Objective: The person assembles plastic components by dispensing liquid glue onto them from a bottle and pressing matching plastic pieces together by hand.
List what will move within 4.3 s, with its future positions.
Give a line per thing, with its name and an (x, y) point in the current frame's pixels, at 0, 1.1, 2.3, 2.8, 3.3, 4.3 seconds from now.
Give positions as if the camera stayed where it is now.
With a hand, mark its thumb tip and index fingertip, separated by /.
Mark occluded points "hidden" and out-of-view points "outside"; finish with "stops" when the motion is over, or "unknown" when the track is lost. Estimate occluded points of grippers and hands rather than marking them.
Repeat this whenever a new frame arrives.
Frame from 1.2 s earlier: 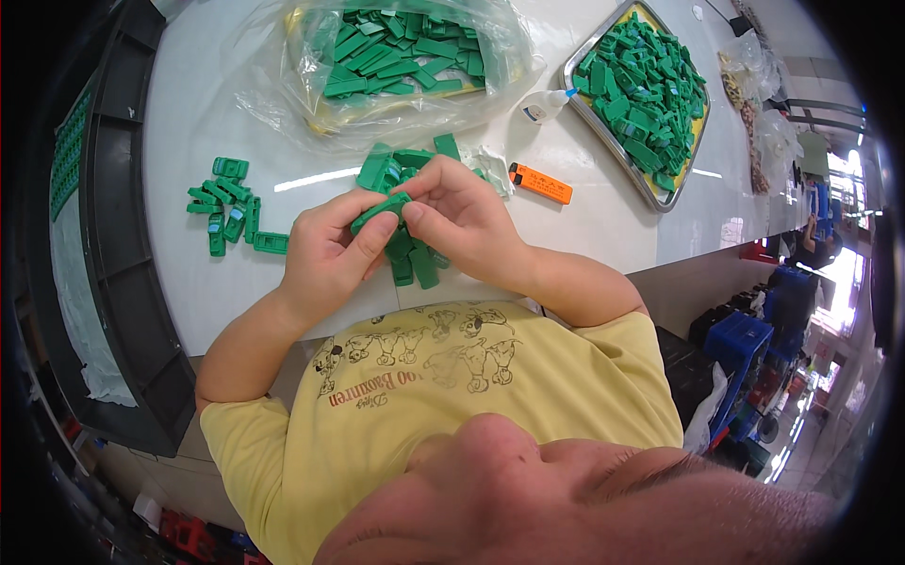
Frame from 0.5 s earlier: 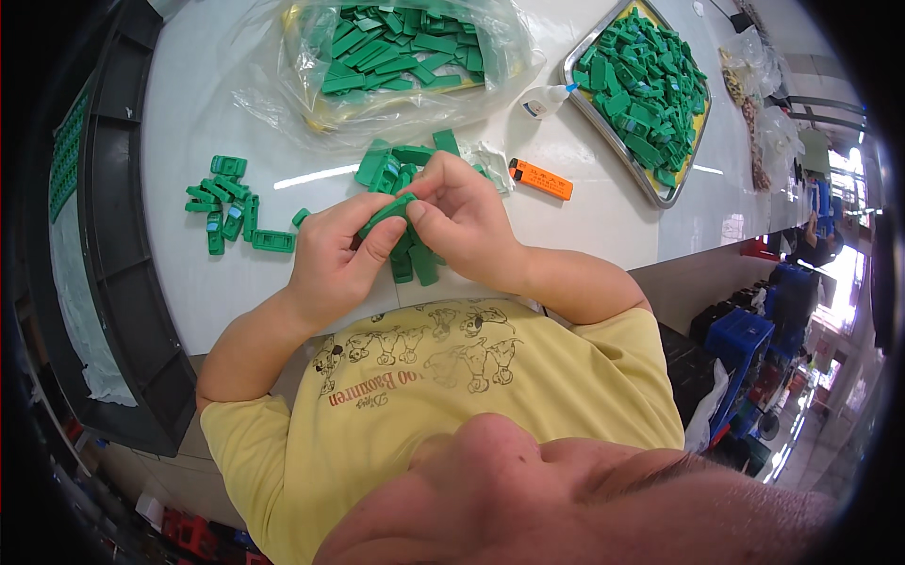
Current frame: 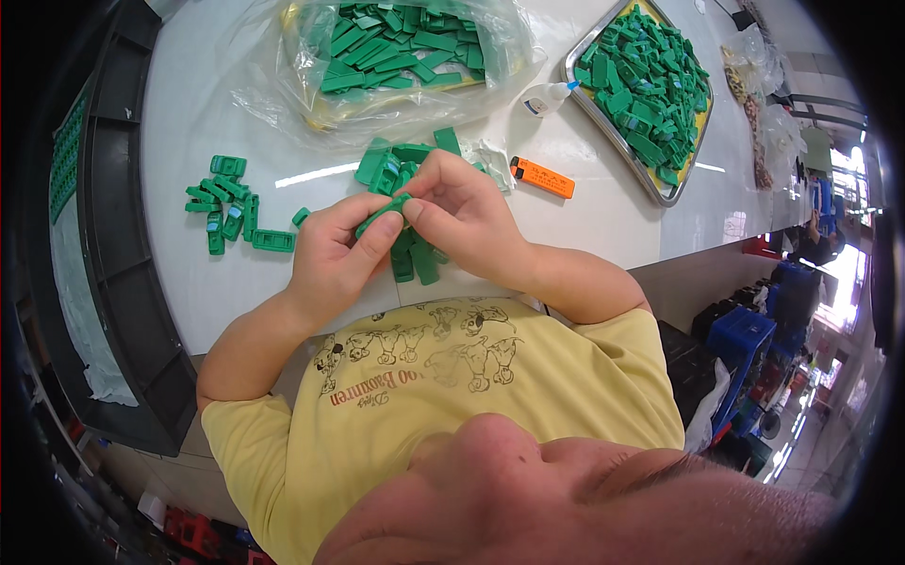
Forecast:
green plastic toy car assembly: (383, 215) (382, 203) (372, 211) (364, 210) (364, 215) (371, 198)
left hand: (392, 219)/(404, 219) (375, 206)/(392, 196) (369, 222)/(374, 198) (369, 217)/(375, 188) (369, 221)/(373, 194) (363, 204)/(379, 190)
right hand: (405, 210)/(412, 200) (400, 215)/(382, 190) (385, 224)/(359, 185) (387, 218)/(356, 182) (389, 221)/(358, 185) (384, 215)/(360, 173)

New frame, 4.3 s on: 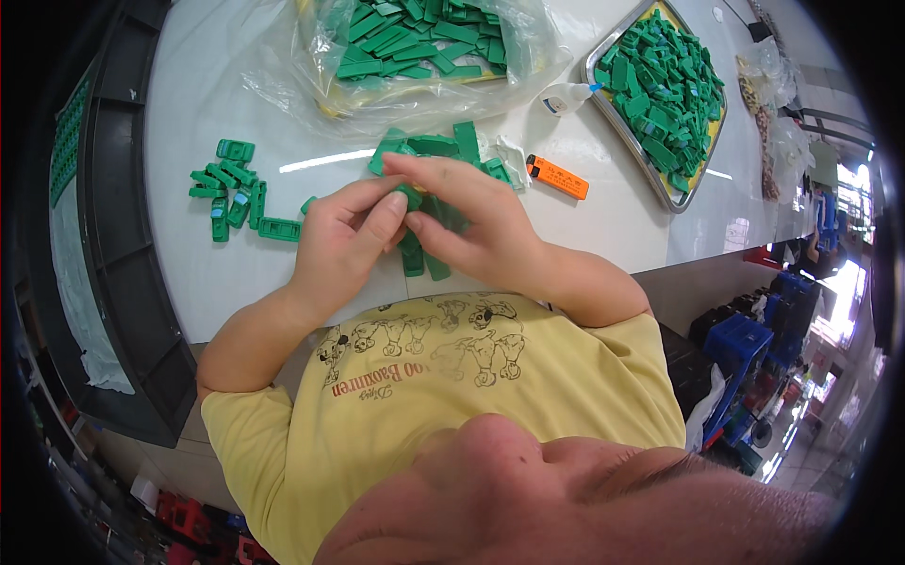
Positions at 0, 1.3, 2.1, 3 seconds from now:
left hand: (397, 203)/(412, 188) (395, 194)/(405, 161) (404, 199)/(415, 173) (397, 194)/(403, 159)
right hand: (420, 217)/(398, 171) (435, 207)/(423, 190) (435, 219)/(436, 197) (444, 202)/(432, 180)

